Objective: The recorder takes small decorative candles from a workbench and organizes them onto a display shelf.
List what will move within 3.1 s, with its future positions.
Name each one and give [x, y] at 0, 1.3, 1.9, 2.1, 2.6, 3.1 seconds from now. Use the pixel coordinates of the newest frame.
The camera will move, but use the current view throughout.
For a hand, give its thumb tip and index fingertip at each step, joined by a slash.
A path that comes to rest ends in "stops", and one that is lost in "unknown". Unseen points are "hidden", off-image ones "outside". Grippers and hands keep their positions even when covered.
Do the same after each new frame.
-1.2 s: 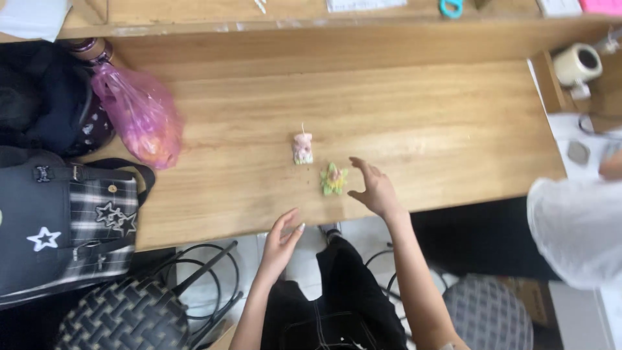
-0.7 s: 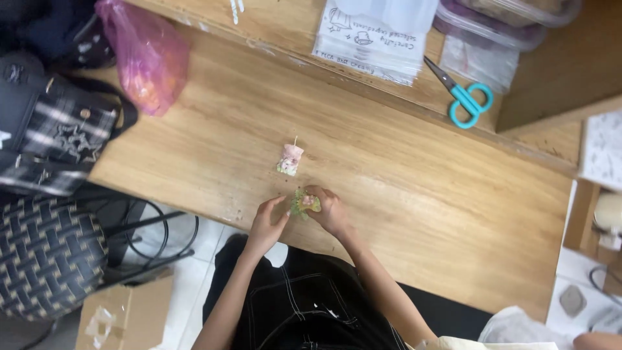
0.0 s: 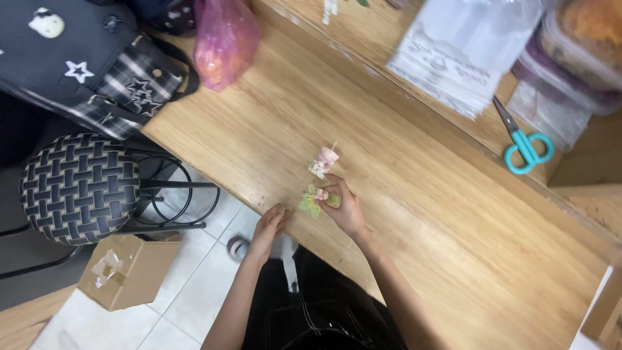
green and yellow flower candle with pink figure: [318, 198] outside outside outside outside outside
left hand: [281, 211]/[284, 206] outside outside outside outside outside
right hand: [319, 203]/[329, 177] outside outside outside outside outside

